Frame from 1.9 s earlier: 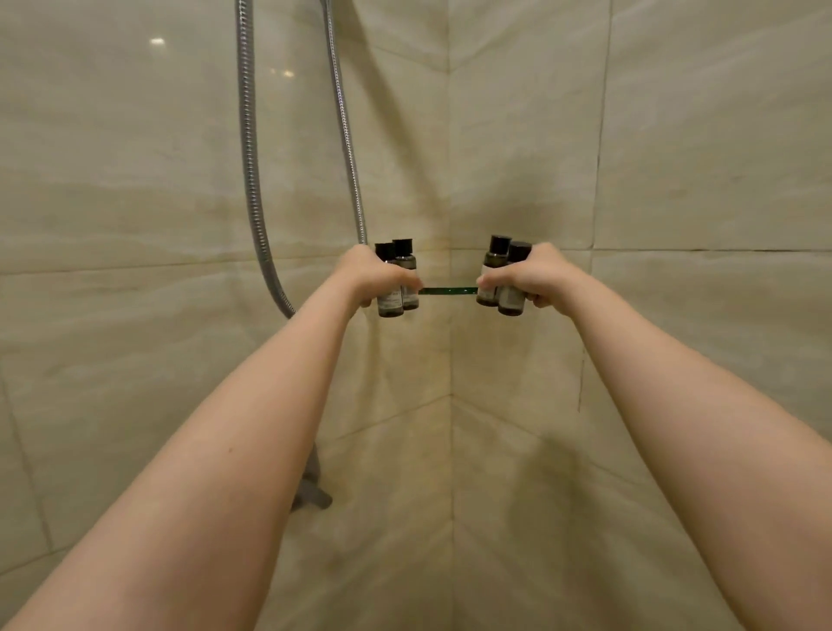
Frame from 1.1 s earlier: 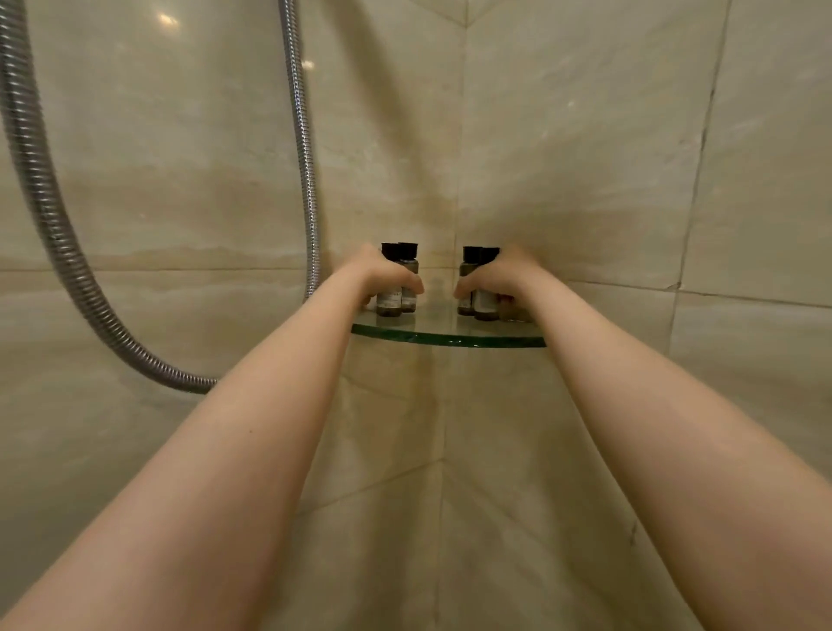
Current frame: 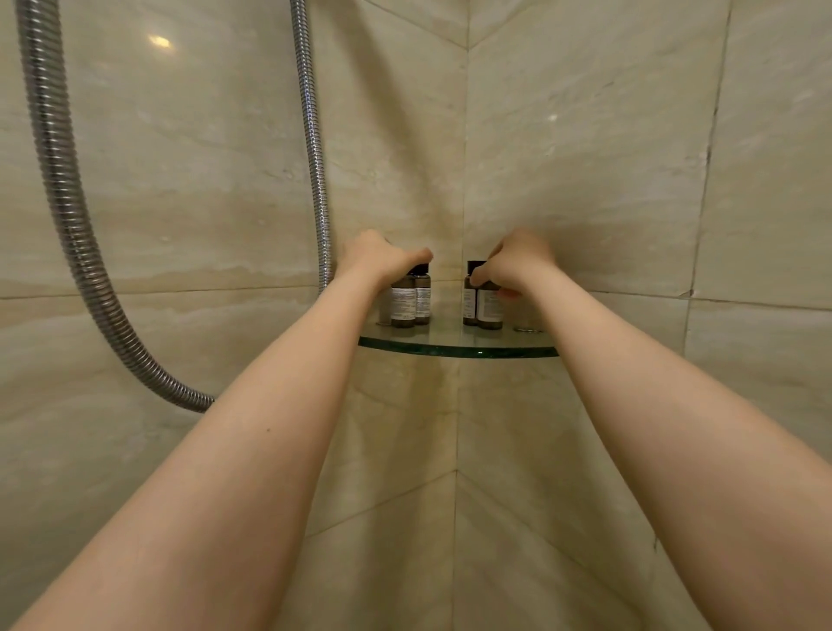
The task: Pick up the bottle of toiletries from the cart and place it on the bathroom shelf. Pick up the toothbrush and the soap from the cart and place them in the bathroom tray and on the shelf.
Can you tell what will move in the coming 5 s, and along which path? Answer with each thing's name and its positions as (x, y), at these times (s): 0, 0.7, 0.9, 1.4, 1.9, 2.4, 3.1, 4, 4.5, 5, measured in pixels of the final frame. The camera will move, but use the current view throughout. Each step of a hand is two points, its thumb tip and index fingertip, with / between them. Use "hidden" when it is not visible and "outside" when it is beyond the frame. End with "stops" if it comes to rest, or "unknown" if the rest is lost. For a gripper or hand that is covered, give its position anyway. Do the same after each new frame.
left hand: (433, 247)/(406, 266) (425, 250)/(408, 257) (431, 266)/(409, 262) (426, 231)/(399, 239) (415, 239)/(441, 236) (565, 283)/(603, 297) unknown
right hand: (468, 279)/(484, 272) (478, 274)/(492, 269) (480, 274)/(494, 266) (486, 254)/(504, 250) (523, 253)/(507, 251) (712, 336)/(672, 334) unknown

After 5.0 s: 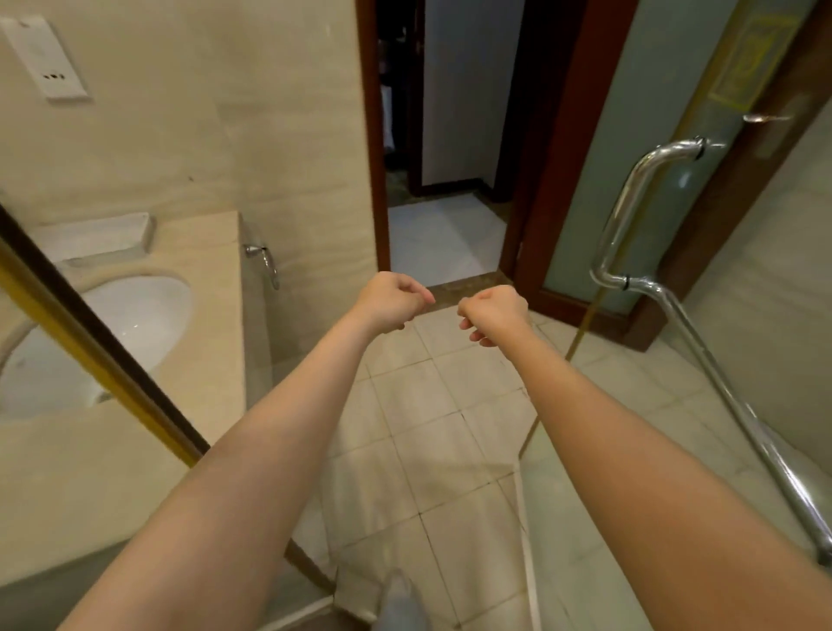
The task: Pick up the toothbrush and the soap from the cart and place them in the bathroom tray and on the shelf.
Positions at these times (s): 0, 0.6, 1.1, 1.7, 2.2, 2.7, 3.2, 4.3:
left hand: (416, 294)/(434, 297) (423, 158)/(433, 157) (427, 134)/(437, 134) (433, 114)/(440, 115) (436, 98)/(439, 101) (426, 86)/(430, 87) (394, 64)/(398, 63) (363, 42)/(365, 42)
right hand: (465, 303)/(459, 313) (475, 151)/(470, 159) (463, 137)/(459, 144) (458, 122)/(457, 122) (454, 102)/(453, 101) (444, 87)/(441, 90) (411, 68)/(409, 67) (376, 48)/(374, 48)

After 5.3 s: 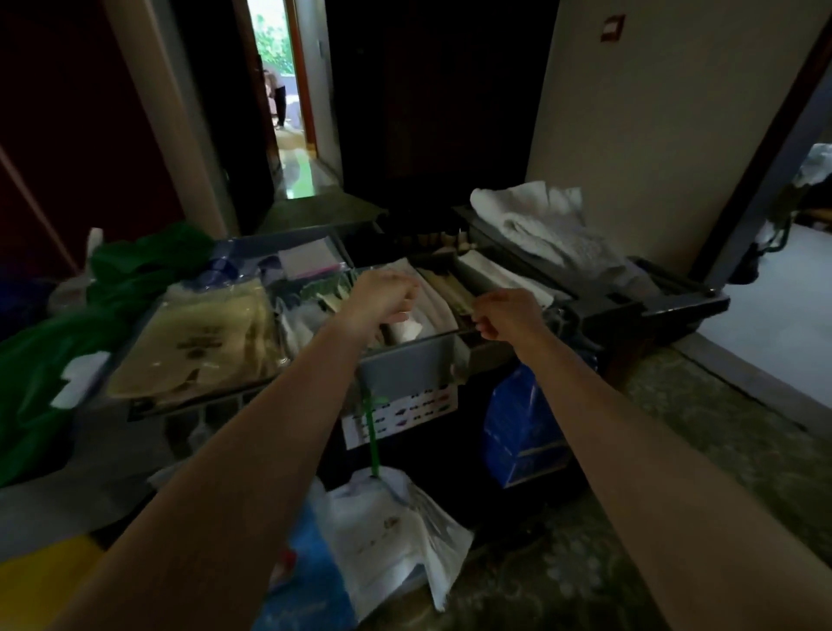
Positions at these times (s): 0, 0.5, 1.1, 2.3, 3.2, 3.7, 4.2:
small round wrapped soap: hidden hidden hidden (442, 247) (439, 263) (432, 263) (453, 273)
small round wrapped soap: hidden hidden hidden (450, 240) (446, 258) (453, 262) (462, 267)
left hand: (411, 280)/(423, 286) (429, 227)/(437, 233) (447, 251)/(441, 249) (455, 234)/(452, 235) (451, 254)/(454, 251) (447, 257)/(450, 251) (473, 258)/(475, 263)
right hand: (476, 310)/(471, 313) (480, 234)/(475, 233) (473, 244)/(463, 249) (491, 288)/(491, 281) (480, 283)/(498, 262) (484, 267)/(499, 260) (488, 264)/(504, 269)

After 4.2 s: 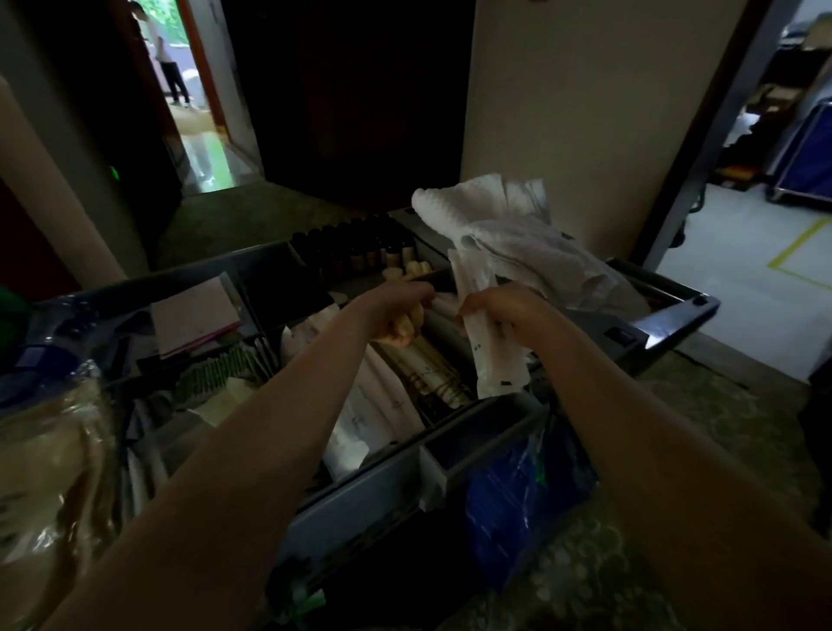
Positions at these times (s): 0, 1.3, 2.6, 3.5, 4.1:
white toothbrush packet: (486, 321) (611, 568) hidden hidden hidden
white toothbrush packet: (501, 328) (629, 570) hidden hidden hidden
small round wrapped soap: (403, 328) (515, 490) hidden hidden hidden
small round wrapped soap: (415, 317) (537, 482) hidden hidden hidden
left hand: (429, 304)/(432, 311) (569, 470)/(561, 497) unknown
right hand: (451, 313)/(470, 308) (556, 510)/(573, 502) unknown

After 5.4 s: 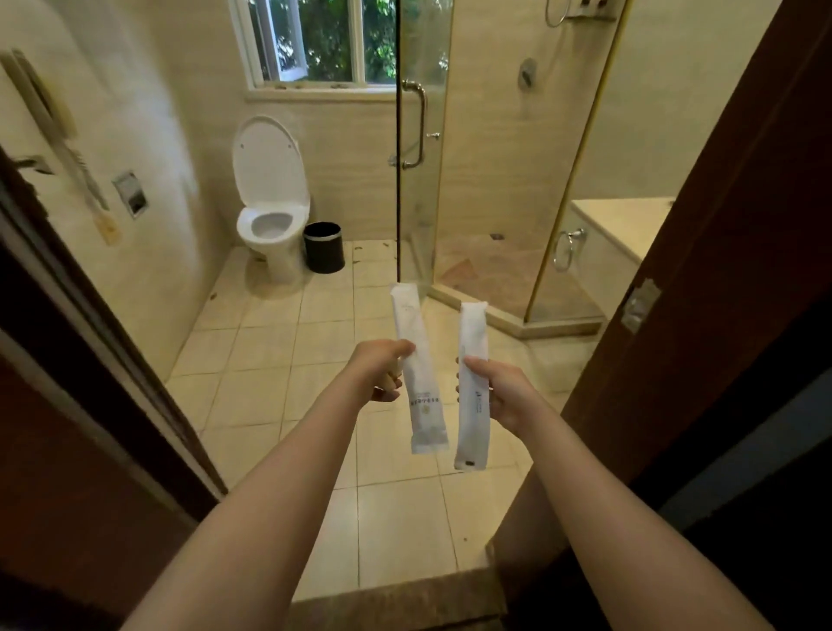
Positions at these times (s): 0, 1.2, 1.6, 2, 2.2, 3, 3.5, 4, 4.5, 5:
white toothbrush packet: (419, 370) (510, 215) (572, 203) (632, 190) (659, 193) outside outside outside outside outside
white toothbrush packet: (473, 385) (545, 220) (613, 213) (652, 200) (675, 205) outside outside outside outside outside
small round wrapped soap: (387, 385) hidden hidden hidden hidden hidden hidden hidden hidden outside
left hand: (411, 347)/(409, 362) (510, 225)/(507, 224) (588, 207)/(573, 209) (653, 191)/(636, 196) (681, 191)/(664, 199) outside/(831, 256) outside outside outside outside
right hand: (462, 362)/(456, 370) (527, 218)/(529, 219) (633, 201)/(615, 206) (658, 197)/(666, 201) (683, 200)/(687, 207) outside outside outside outside outside

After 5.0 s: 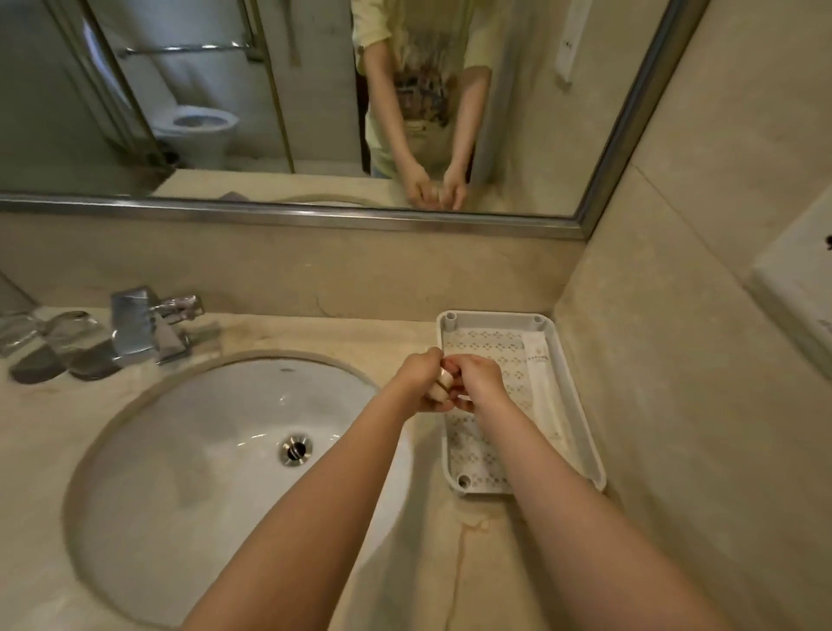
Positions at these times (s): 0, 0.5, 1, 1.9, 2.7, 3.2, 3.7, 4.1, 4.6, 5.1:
small round wrapped soap: (438, 392) (141, 508) outside hidden hidden hidden outside outside hidden hidden
small round wrapped soap: (445, 379) (145, 483) outside hidden hidden hidden outside outside outside outside
left hand: (435, 355)/(454, 375) (124, 459)/(156, 469) outside unknown
right hand: (448, 369)/(444, 369) (167, 413)/(146, 424) outside unknown

